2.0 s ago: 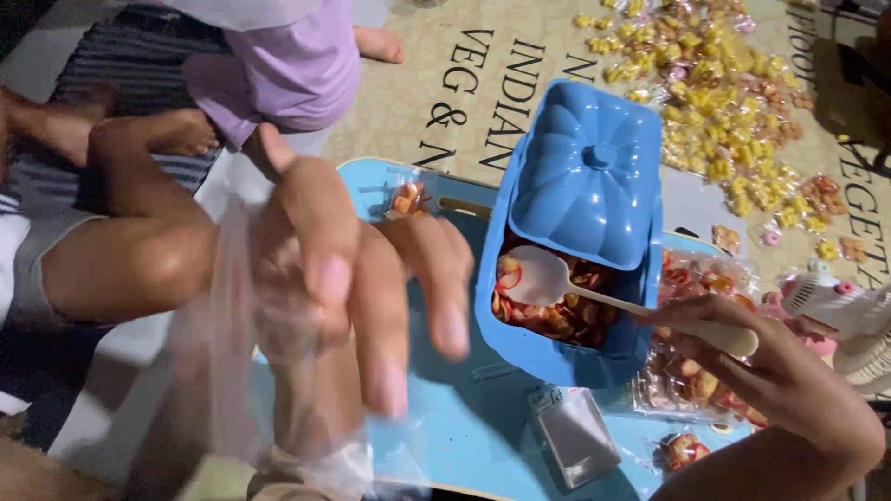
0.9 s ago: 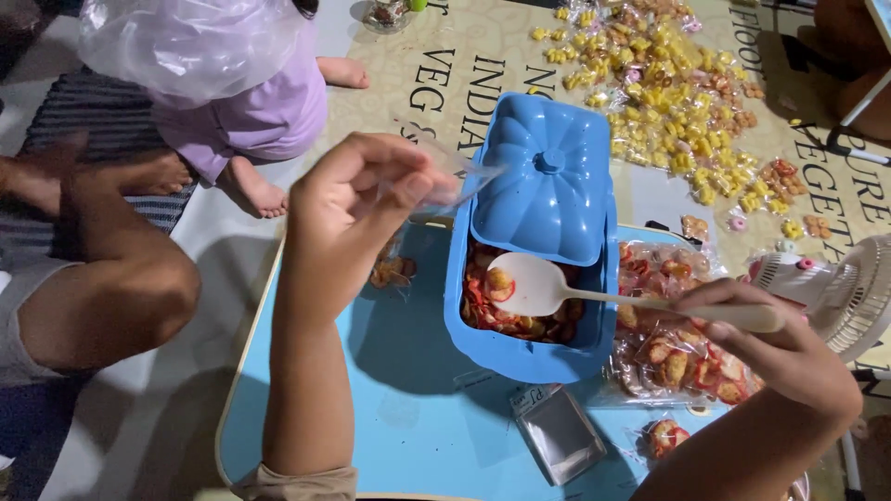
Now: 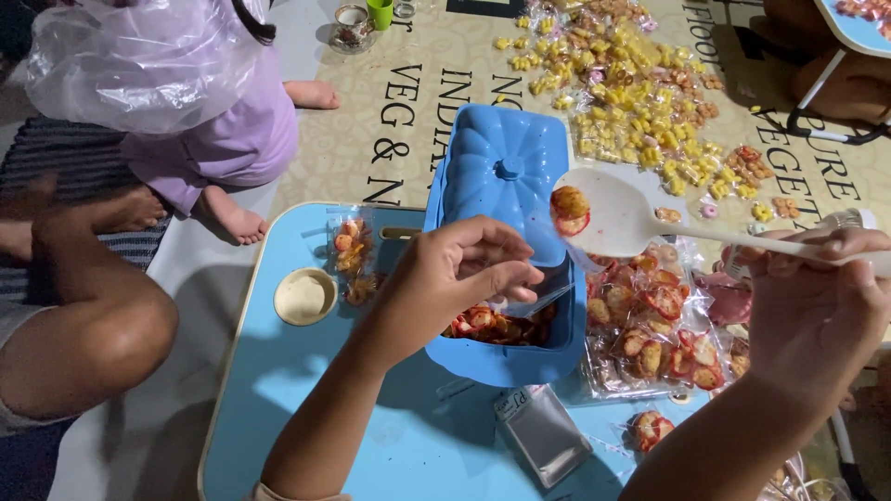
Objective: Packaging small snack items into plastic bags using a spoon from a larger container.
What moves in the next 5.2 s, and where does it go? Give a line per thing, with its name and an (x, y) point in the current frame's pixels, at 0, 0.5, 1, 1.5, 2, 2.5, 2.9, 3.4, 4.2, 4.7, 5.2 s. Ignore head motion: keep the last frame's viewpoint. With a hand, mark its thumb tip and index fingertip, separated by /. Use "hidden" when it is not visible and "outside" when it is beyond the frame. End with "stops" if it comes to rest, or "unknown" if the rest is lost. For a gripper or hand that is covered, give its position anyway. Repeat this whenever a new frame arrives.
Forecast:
cream plastic spoon: (710, 235) (702, 236) (701, 235) (699, 238) (697, 242) (694, 239) (691, 240) (698, 244) hidden hidden (573, 291)
small clear plastic bag: (532, 283) (531, 283) (529, 290) (526, 291) (525, 291) (529, 288) (528, 286) (531, 269) (574, 234) (381, 136) (363, 140)
left hand: (518, 275)/(526, 260) (520, 274)/(526, 260) (524, 272)/(529, 259) (525, 273)/(524, 263) (521, 271)/(521, 262) (530, 282)/(525, 262) (525, 274)/(521, 260) (524, 263)/(530, 244) (528, 294)/(553, 209) (380, 211)/(349, 102) (356, 204)/(317, 95)
right hand: (859, 257)/(838, 249) (832, 254)/(824, 254) (832, 254)/(819, 250) (827, 257)/(817, 252) (831, 262)/(819, 257) (838, 263)/(821, 253) (832, 266)/(819, 266) outside/(837, 301) unknown

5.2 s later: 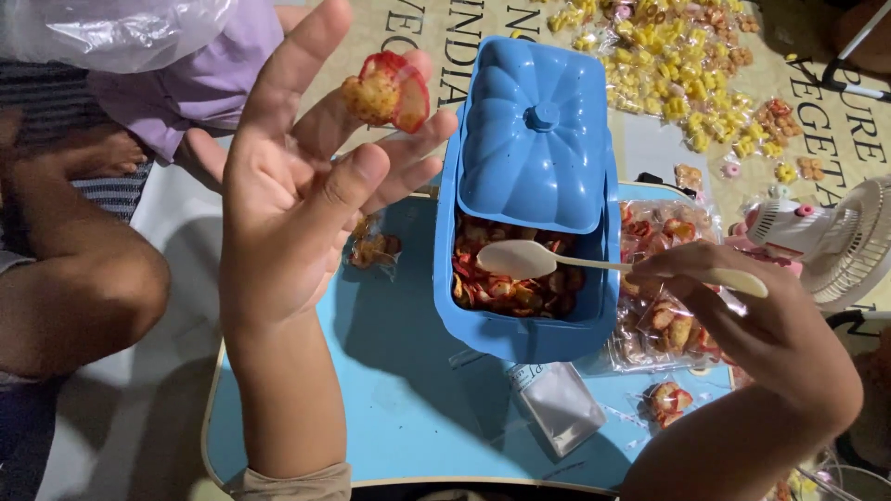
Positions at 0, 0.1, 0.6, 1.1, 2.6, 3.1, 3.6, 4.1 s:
cream plastic spoon: (606, 264) (598, 256) (612, 268) (608, 263) (590, 259) (575, 263) (597, 258) (758, 195)
small clear plastic bag: (387, 81) (387, 81) (398, 93) (413, 106) (409, 126) (416, 129) (425, 136) (531, 207)
left hand: (379, 163)/(329, 18) (379, 163)/(331, 18) (386, 165)/(352, 31) (400, 166)/(377, 47) (416, 197)/(407, 96) (432, 201)/(417, 95) (440, 201)/(432, 104) (516, 256)/(533, 171)
right hand: (674, 292)/(649, 273) (676, 284)/(651, 265) (698, 275)/(670, 258) (686, 266)/(667, 247) (675, 263)/(652, 246) (657, 265)/(629, 248) (700, 255)/(668, 240) (883, 243)/(863, 222)

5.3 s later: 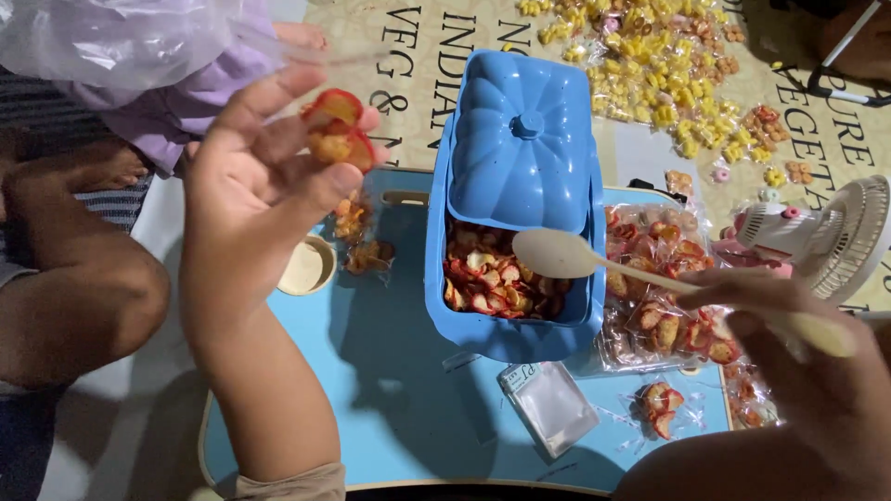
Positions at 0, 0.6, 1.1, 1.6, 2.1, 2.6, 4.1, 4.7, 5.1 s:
cream plastic spoon: (654, 280) (582, 281) (589, 284) (591, 286) (611, 277) (594, 266) (726, 178) (749, 196) (729, 215)
small clear plastic bag: (331, 114) (339, 123) (344, 124) (349, 129) (358, 132) (364, 142) (509, 208) (525, 203) (443, 164)
left hand: (355, 190)/(325, 84) (355, 191)/(325, 83) (359, 192)/(334, 86) (362, 193)/(340, 89) (367, 194)/(346, 91) (374, 197)/(352, 96) (497, 255)/(513, 163) (506, 259)/(518, 159) (449, 218)/(441, 103)
right hand: (747, 320)/(716, 290) (624, 344)/(596, 309) (628, 344)/(609, 316) (646, 345)/(618, 317) (688, 309)/(658, 289) (675, 287)/(654, 267) (832, 244)/(834, 232) (852, 285)/(844, 277) (866, 280)/(823, 276)

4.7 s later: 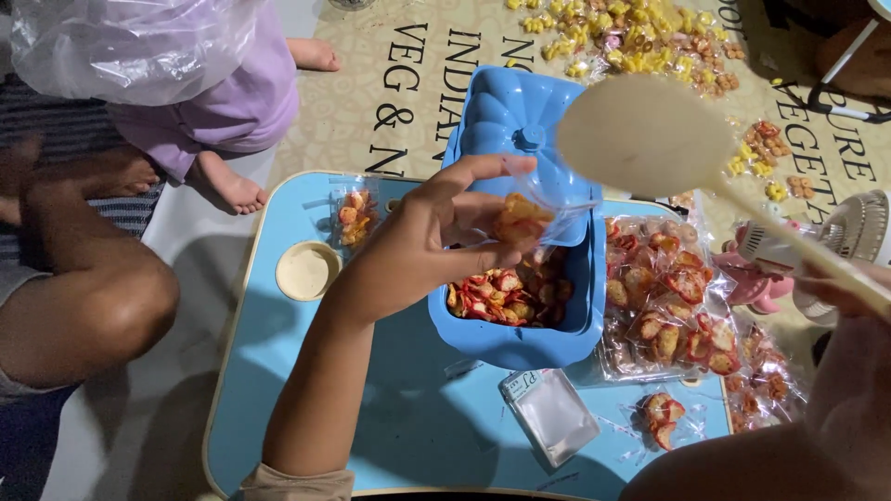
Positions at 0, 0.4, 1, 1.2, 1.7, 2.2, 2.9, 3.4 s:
cream plastic spoon: (752, 209) (734, 228) (603, 278) (614, 280) (598, 276) (600, 284) (594, 265) (588, 268)
small clear plastic bag: (532, 212) (453, 173) (383, 148) (385, 150) (391, 156) (401, 163) (415, 179) (407, 179)
left hand: (512, 265)/(525, 170) (458, 225)/(453, 115) (400, 203)/(364, 86) (400, 203)/(365, 89) (404, 210)/(376, 97) (412, 215)/(391, 108) (429, 229)/(425, 124) (423, 229)/(413, 122)
right hand: (854, 298)/(847, 290) (870, 294)/(828, 289) (669, 323)/(630, 294) (685, 313)/(653, 289) (667, 307)/(639, 277) (673, 314)/(639, 279) (668, 277)/(649, 258) (663, 279)/(643, 264)

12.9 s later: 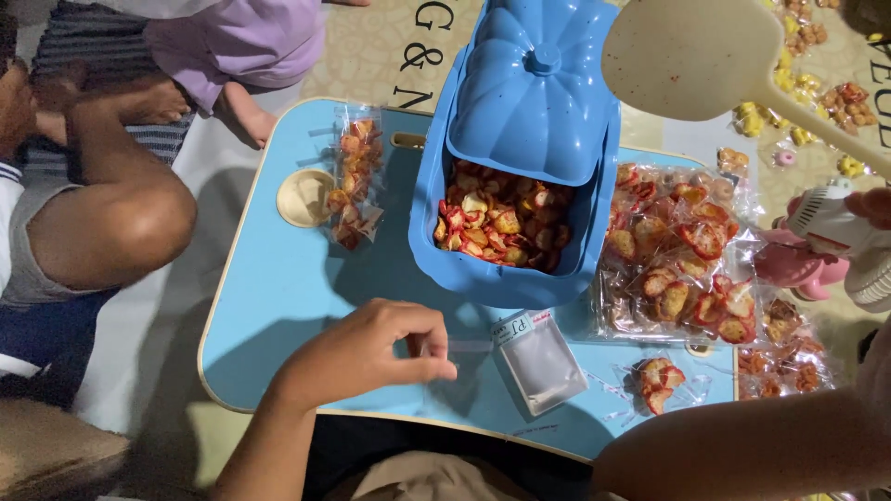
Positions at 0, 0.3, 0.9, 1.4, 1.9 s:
cream plastic spoon: hidden (762, 103) (754, 154) (694, 212) (555, 299)
small clear plastic bag: (459, 359) (445, 259) (417, 161) (262, 75) (253, 129)
left hand: (445, 365)/(434, 363) (438, 270)/(433, 255) (358, 113)/(336, 123) (268, 102)/(214, 21) (210, 117)/(127, 41)

